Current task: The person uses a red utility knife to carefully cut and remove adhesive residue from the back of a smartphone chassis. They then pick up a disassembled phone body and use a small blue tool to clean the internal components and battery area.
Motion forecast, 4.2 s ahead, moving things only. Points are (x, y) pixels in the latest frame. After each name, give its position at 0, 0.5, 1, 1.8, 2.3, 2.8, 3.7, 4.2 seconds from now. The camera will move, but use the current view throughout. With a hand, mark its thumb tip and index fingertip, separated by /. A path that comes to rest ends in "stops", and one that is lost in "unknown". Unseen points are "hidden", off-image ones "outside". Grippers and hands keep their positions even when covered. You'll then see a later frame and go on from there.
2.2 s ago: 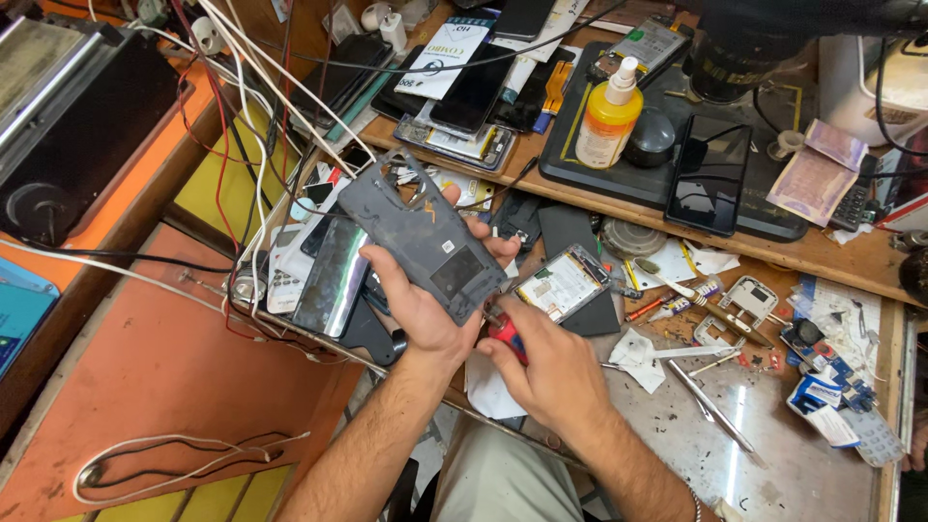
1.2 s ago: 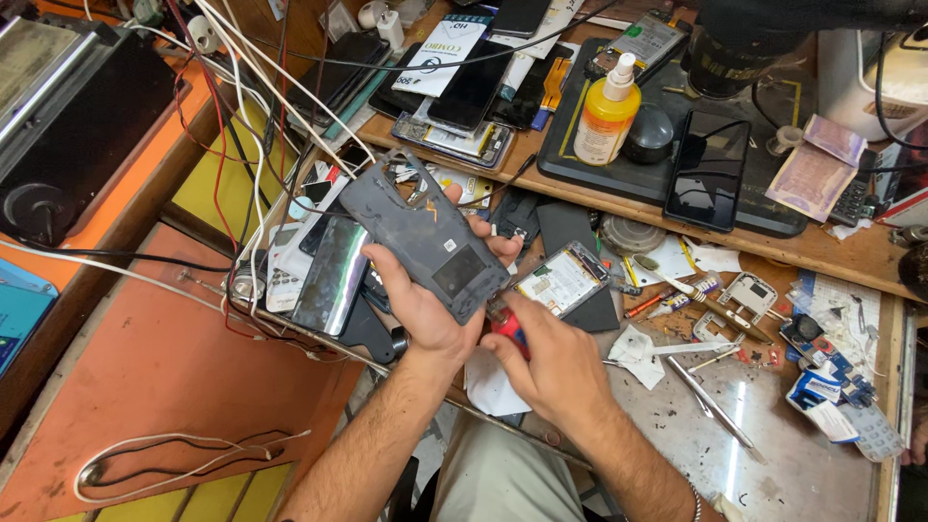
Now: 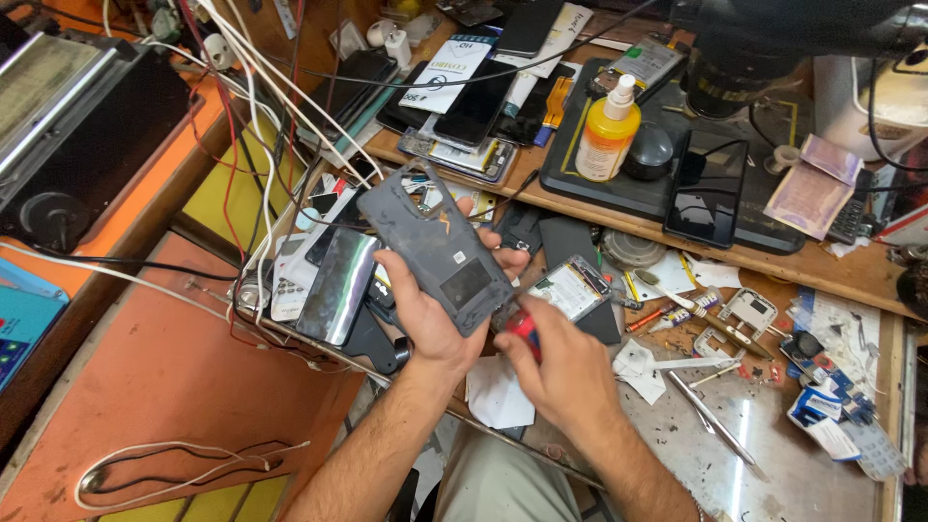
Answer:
dark grey phone back cover: (436, 248) (455, 254) (485, 254) (487, 261) (510, 310) (404, 260) stops
red handheld glue-removal tool: (523, 332) (560, 322) (566, 309) (560, 321) (623, 306) (557, 346) (507, 364) (518, 357)
left hand: (371, 254)/(467, 204) (393, 247)/(488, 213) (440, 236)/(516, 224) (442, 236)/(516, 236) (419, 251)/(519, 301) (392, 263)/(476, 226) (332, 278)/(470, 226) (342, 288)/(467, 226)
right hand: (502, 338)/(524, 298) (528, 326)/(549, 288) (547, 309)/(555, 281) (535, 323)/(550, 289) (581, 295)/(597, 276) (513, 357)/(529, 327) (479, 381)/(500, 344) (490, 367)/(511, 338)

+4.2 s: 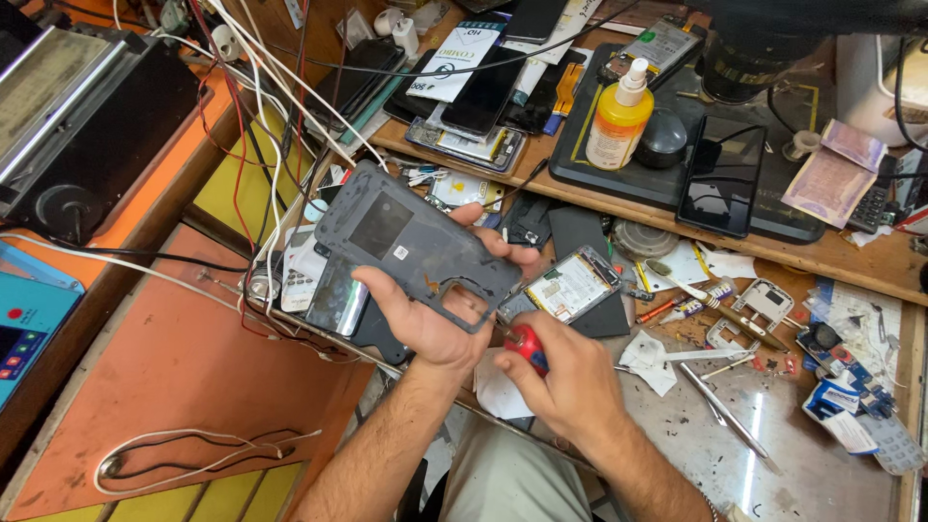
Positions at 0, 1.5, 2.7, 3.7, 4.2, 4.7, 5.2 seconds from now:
dark grey phone back cover: (416, 248) (426, 249) (424, 246) (416, 246) (412, 245) (424, 244) (446, 247)
red handheld glue-removal tool: (526, 347) (519, 350) (521, 351) (521, 357) (519, 362) (525, 351) (549, 323)
left hand: (348, 277)/(473, 214) (359, 276)/(479, 212) (356, 276)/(473, 214) (346, 279)/(462, 205) (343, 280)/(458, 204) (357, 275)/(471, 205) (384, 261)/(492, 208)
right hand: (497, 356)/(519, 327) (493, 360)/(514, 332) (491, 362)/(514, 335) (493, 366)/(512, 343) (489, 376)/(506, 344) (496, 363)/(516, 333) (525, 323)/(542, 305)

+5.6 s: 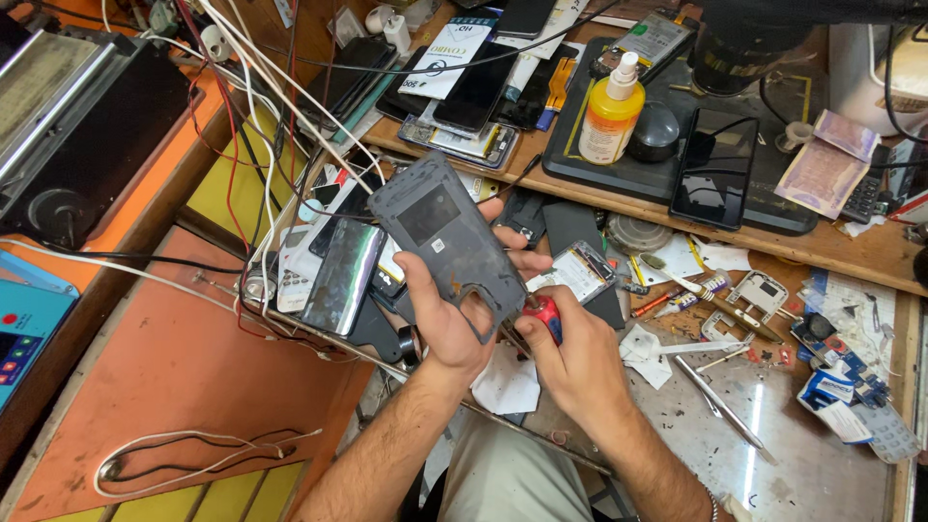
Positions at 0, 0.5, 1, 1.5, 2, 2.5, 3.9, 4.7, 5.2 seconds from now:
dark grey phone back cover: (447, 244) (468, 246) (462, 243) (510, 402) (589, 364) (599, 400) stops
red handheld glue-removal tool: (542, 316) (550, 314) (557, 317) (624, 292) (636, 398) (787, 452) (764, 456) stops
opened phone body with exposed battery: (570, 278) (570, 278) (570, 278) (570, 278) (570, 278) (570, 278) (584, 295) (607, 313) (577, 309)
off-white toothbrush: (710, 299) (710, 299) (710, 299) (710, 299) (710, 299) (710, 299) (718, 283) (639, 301) (661, 371)
left hand: (390, 257)/(494, 206) (415, 247)/(520, 217) (406, 221)/(509, 205) (509, 422)/(512, 401) (560, 431)/(544, 382) (455, 397)/(453, 347) (501, 238)/(597, 233) (549, 254)/(642, 263) (520, 237)/(622, 247)
right hand: (521, 317)/(537, 302) (528, 313)/(546, 304) (537, 314)/(546, 306) (650, 260)/(649, 237) (694, 373)/(675, 328) (752, 402)/(775, 359) (734, 302)/(748, 274) (663, 360)/(645, 302) (702, 406)/(663, 351)

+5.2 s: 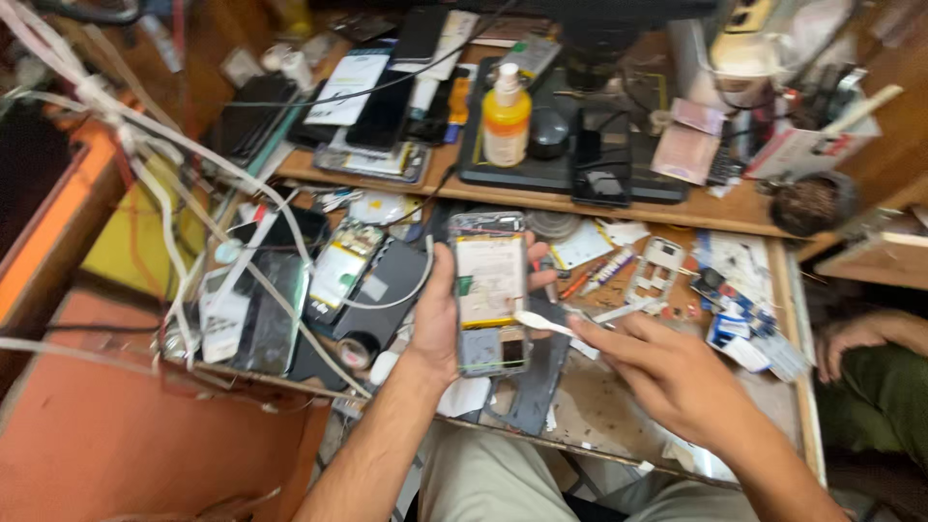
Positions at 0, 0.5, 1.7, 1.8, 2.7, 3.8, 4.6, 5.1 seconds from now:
opened phone body with exposed battery: (490, 291) (460, 289) (399, 258) (394, 265) (450, 274) (569, 392) (558, 317) (560, 309)
off-white toothbrush: (573, 335) (495, 368) (494, 311) (539, 292) (556, 302) (647, 326) stops
left hand: (434, 241)/(526, 237) (414, 244)/(492, 235) (342, 239)/(408, 188) (336, 243)/(398, 194) (400, 226)/(479, 202) (573, 418)/(569, 386) (537, 302)/(590, 284) (528, 283)/(593, 274)
right hand: (614, 362)/(574, 319) (546, 402)/(499, 355) (531, 350)/(510, 304) (566, 330)/(553, 283) (583, 344)/(568, 294) (593, 405)/(588, 353) (623, 366)/(616, 355) (615, 361)/(611, 363)

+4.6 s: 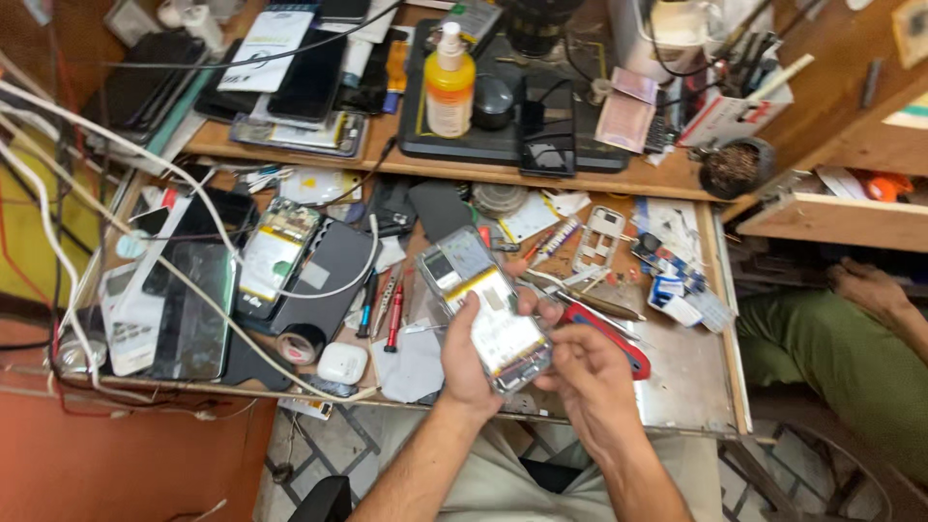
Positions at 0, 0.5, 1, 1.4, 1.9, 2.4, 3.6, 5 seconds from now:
opened phone body with exposed battery: (486, 309) (484, 299) (469, 292) (457, 296) (447, 296) (536, 382) (529, 440) (528, 408)
left hand: (468, 293)/(520, 268) (458, 274)/(522, 258) (456, 290)/(490, 244) (433, 293)/(477, 247) (449, 301)/(437, 240) (518, 359)/(574, 371) (512, 392)/(578, 404) (504, 361)/(573, 396)
right hand: (559, 345)/(551, 334) (551, 341)/(548, 343) (539, 316)/(536, 296) (533, 321)/(537, 321) (550, 355)/(552, 346) (583, 327)/(584, 296) (610, 401)/(599, 373) (713, 323)/(732, 302)

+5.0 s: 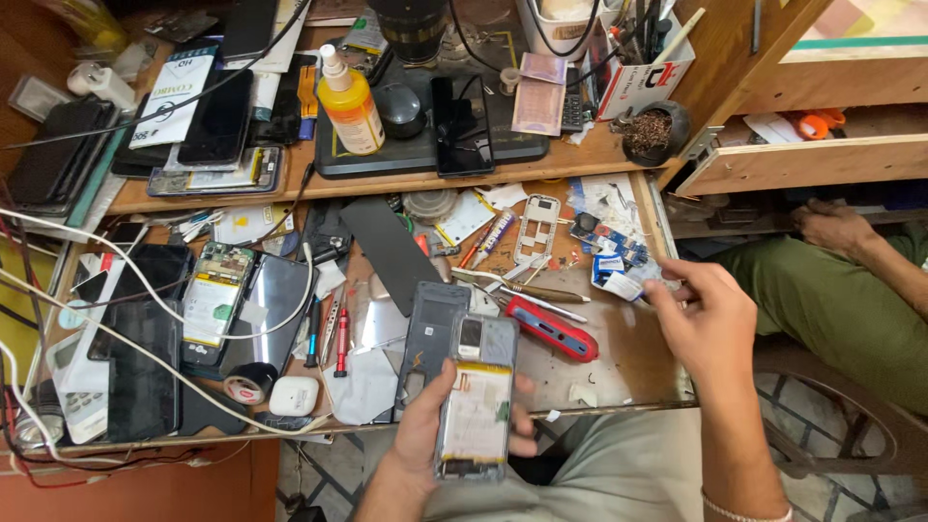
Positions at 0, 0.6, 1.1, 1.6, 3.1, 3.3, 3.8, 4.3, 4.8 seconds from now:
opened phone body with exposed battery: (477, 397) (454, 324) (457, 327) (461, 327) (486, 353) stops
blue and white glue tube: (616, 277) (565, 291) (580, 309) (593, 322) (511, 299) (510, 299) (510, 297) (521, 286) (528, 283)
left hand: (446, 356)/(521, 378) (398, 285)/(489, 275) (383, 293)/(494, 281) (387, 295)/(501, 285) (493, 338)/(514, 308) (493, 339)/(516, 310) (493, 338)/(517, 307) (494, 343)/(519, 306) (494, 346)/(519, 307)
right hand: (649, 281)/(664, 257) (578, 323)/(572, 308) (613, 329)/(588, 315) (599, 328)/(607, 299) (510, 299)/(501, 291) (511, 301)/(500, 292) (515, 299)/(501, 290) (519, 289)/(509, 278) (524, 284)/(519, 275)

